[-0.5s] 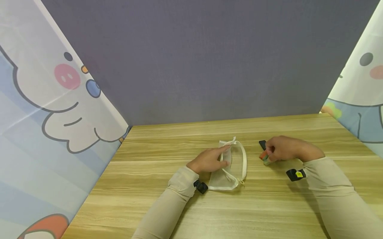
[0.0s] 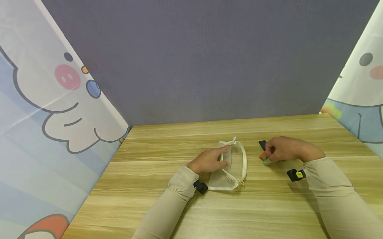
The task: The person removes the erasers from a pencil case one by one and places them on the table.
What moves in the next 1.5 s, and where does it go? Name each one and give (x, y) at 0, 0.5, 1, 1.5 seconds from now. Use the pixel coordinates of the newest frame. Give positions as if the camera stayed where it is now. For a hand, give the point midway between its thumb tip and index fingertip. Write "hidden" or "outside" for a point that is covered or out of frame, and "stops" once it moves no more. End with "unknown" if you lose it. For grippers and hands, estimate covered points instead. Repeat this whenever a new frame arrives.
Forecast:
green-blue eraser: (267, 161) (268, 162) (269, 162) (274, 167)
right hand: (275, 160) (275, 163) (276, 163) (269, 155)

